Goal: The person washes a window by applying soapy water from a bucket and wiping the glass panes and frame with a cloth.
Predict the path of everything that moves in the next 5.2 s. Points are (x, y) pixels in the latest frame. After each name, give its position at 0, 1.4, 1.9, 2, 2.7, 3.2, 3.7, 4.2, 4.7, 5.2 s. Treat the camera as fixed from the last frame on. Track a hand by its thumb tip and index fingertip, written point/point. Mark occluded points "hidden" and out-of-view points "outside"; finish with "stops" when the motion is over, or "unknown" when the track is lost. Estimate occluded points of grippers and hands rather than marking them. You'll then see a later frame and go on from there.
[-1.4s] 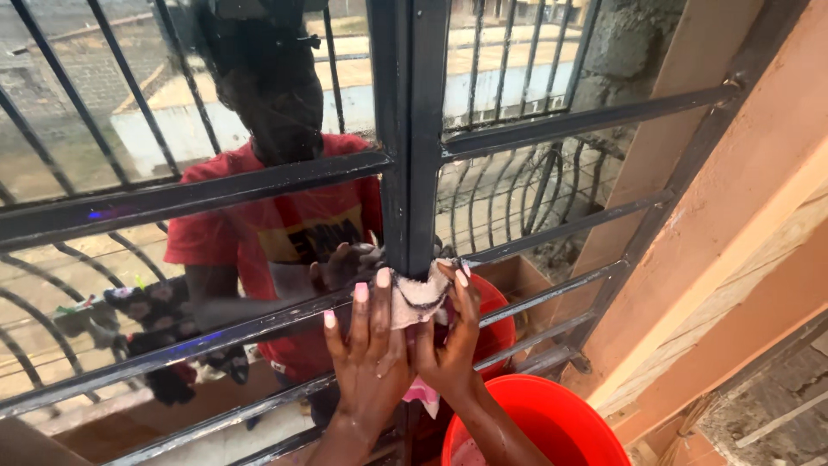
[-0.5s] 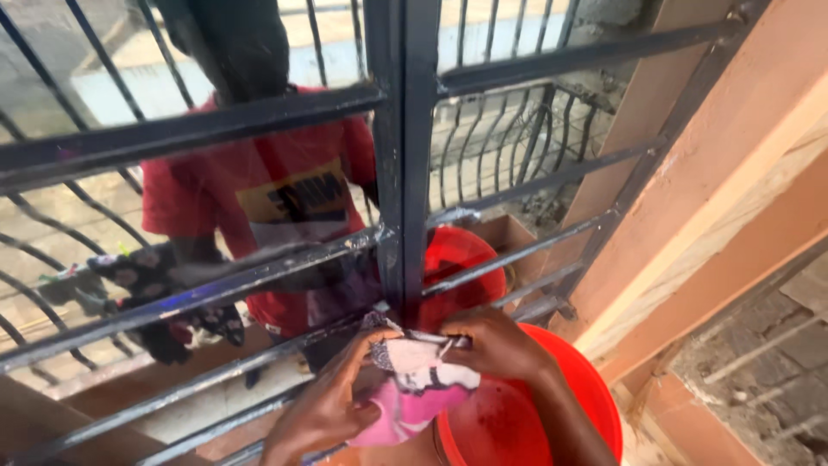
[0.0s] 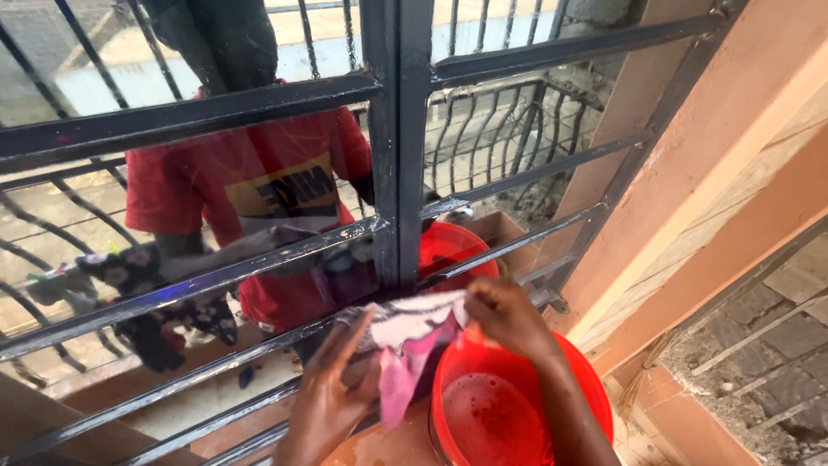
pink and white patterned cloth: (408, 339) (393, 307) (383, 319) (384, 288) (396, 218) (406, 78) outside outside outside (363, 191)
left hand: (384, 364)/(372, 310) (405, 345)/(384, 309) (396, 341)/(384, 309) (391, 312)/(375, 281) (393, 256)/(383, 215) (395, 120)/(393, 64) outside outside (391, 63)/outside (357, 240)/(357, 201)
right hand: (462, 310)/(468, 313) (422, 332)/(432, 294) (403, 336)/(413, 301) (402, 302)/(416, 267) (389, 252)/(411, 188) (401, 104)/(422, 16) outside outside (403, 31)/outside (364, 234)/(379, 172)

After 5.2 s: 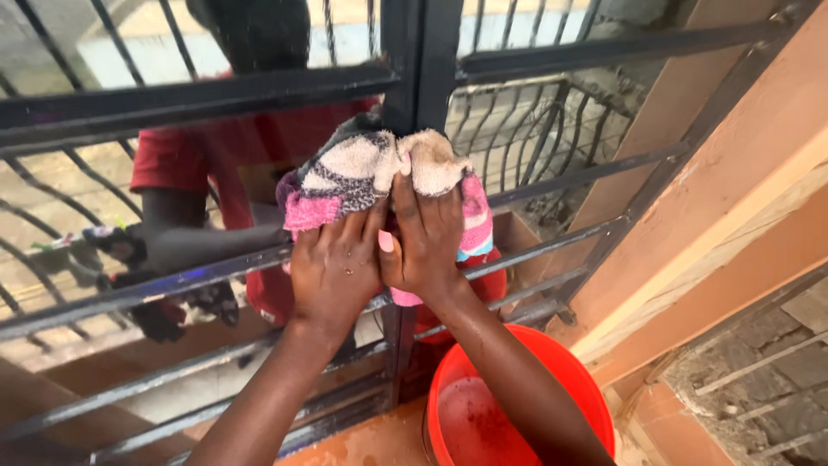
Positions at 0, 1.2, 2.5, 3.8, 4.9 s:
pink and white patterned cloth: (386, 188) (382, 345) (400, 356) (536, 368) hidden
left hand: (374, 237)/(377, 196) (390, 362)/(384, 343) (392, 362)/(388, 360) (533, 338)/(537, 332) (492, 366)/(485, 369)
right hand: (383, 233)/(403, 170) (401, 362)/(412, 334) (407, 357)/(412, 343) (601, 380)/(590, 369) (487, 388)/(493, 386)

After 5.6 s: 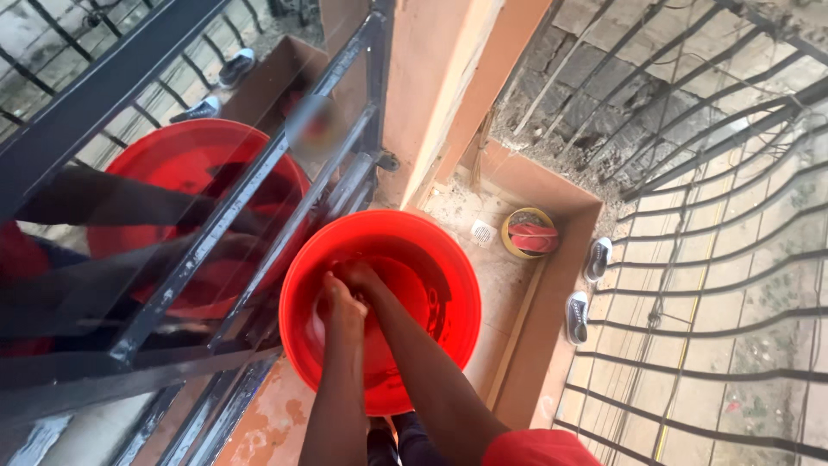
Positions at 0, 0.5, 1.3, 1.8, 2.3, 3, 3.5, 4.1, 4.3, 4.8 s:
pink and white patterned cloth: (339, 285) (363, 285) (372, 299) (371, 315) (372, 302) (377, 273) (367, 284) (357, 295) (330, 296) (368, 271)
left hand: (328, 268)/(342, 269) (342, 263)/(352, 259) (348, 283)/(376, 277) (366, 275)/(384, 278) (349, 251)/(350, 269) (352, 266)/(337, 256) (355, 263)/(351, 266) (325, 262)/(355, 272) (319, 266)/(351, 266) (354, 252)/(384, 252)
right hand: (330, 268)/(331, 275) (343, 305)/(349, 307) (326, 339)/(351, 336) (369, 272)/(379, 279) (384, 282)/(391, 286) (404, 247)/(398, 242) (361, 291)/(364, 281) (331, 282)/(338, 280) (329, 317)/(339, 311) (370, 276)/(379, 254)

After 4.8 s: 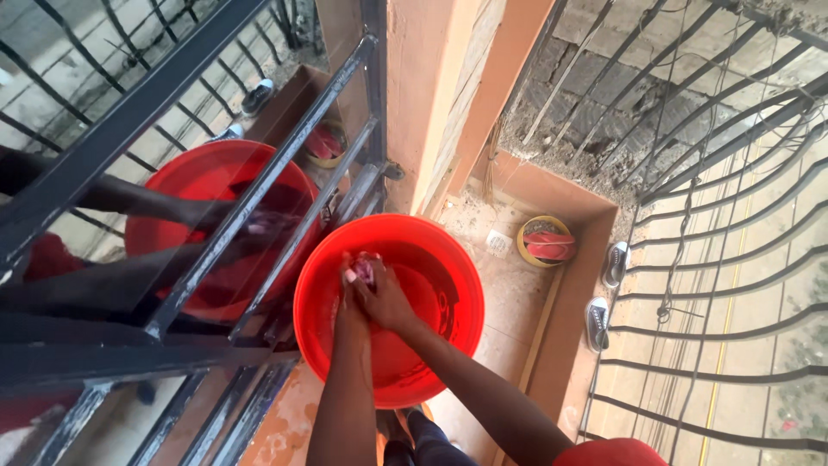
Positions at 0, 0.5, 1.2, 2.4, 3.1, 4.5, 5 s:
pink and white patterned cloth: (362, 272) (357, 310) (376, 287) hidden (373, 291) (391, 278) (380, 269)
left hand: (351, 256)/(380, 255) (357, 261)/(380, 263) (365, 259)/(375, 262) (337, 270)/(339, 276) (360, 262)/(381, 269) (405, 293)/(406, 294) (388, 289)/(386, 291)
right hand: (360, 274)/(370, 255) (334, 319)/(357, 307) (383, 254)/(393, 252) (373, 322)/(367, 310) (382, 303)/(369, 292) (378, 262)/(372, 247) (380, 258)/(377, 237)

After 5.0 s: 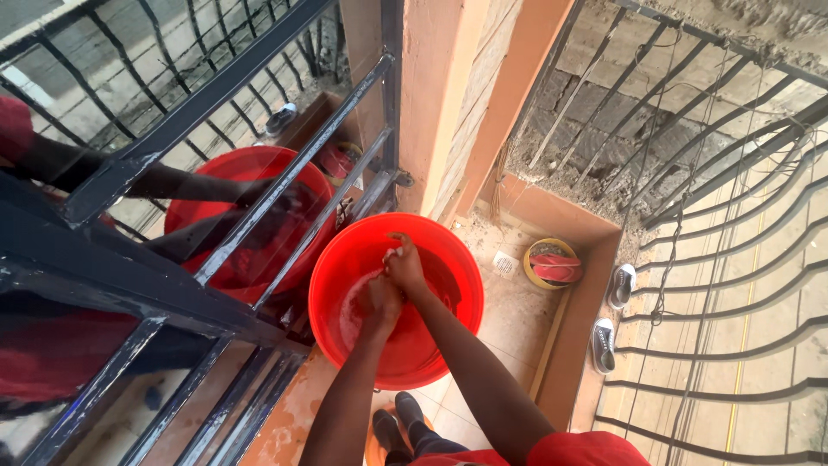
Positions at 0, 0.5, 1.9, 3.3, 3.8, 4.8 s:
pink and white patterned cloth: (389, 267) (384, 253) (391, 260) (389, 281) (388, 270) (371, 249)
left hand: (397, 286)/(394, 289) (404, 270)/(394, 271) (409, 278)/(402, 281) (387, 289)/(384, 293) (380, 286)/(370, 271) (347, 256)/(348, 252)
right hand: (390, 256)/(387, 237) (381, 239)/(385, 225) (378, 239)/(369, 217) (399, 263)/(394, 256) (408, 241)/(394, 249) (394, 224)/(388, 227)

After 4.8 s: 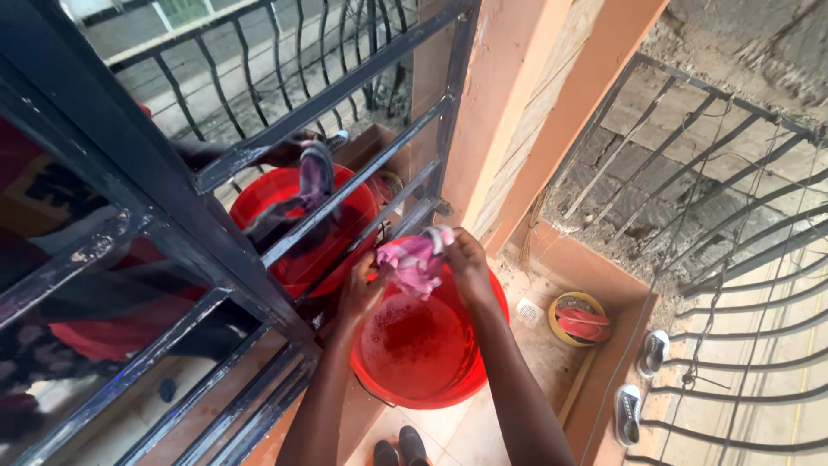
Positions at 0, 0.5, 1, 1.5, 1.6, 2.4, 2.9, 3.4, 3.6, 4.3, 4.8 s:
pink and white patterned cloth: (414, 261) (376, 251) (250, 218) (210, 216) (214, 241) (276, 256) (374, 188) (381, 154) (412, 129) (278, 286) (233, 256)
left hand: (390, 265)/(390, 262) (353, 260)/(344, 259) (212, 300)/(176, 288) (166, 316)/(125, 304) (165, 318)/(126, 306) (290, 305)/(271, 278) (351, 253)/(344, 225) (394, 217)/(396, 187) (395, 227)/(397, 201) (251, 345)/(264, 338) (193, 365)/(221, 348)
right hand: (441, 239)/(434, 242) (412, 225)/(411, 224) (227, 261)/(220, 238) (175, 270)/(158, 233) (190, 285)/(173, 251) (262, 281)/(273, 241) (361, 182)/(381, 163) (375, 146)/(380, 126) (392, 126)/(392, 109) (250, 330)/(238, 322) (211, 316)/(222, 312)

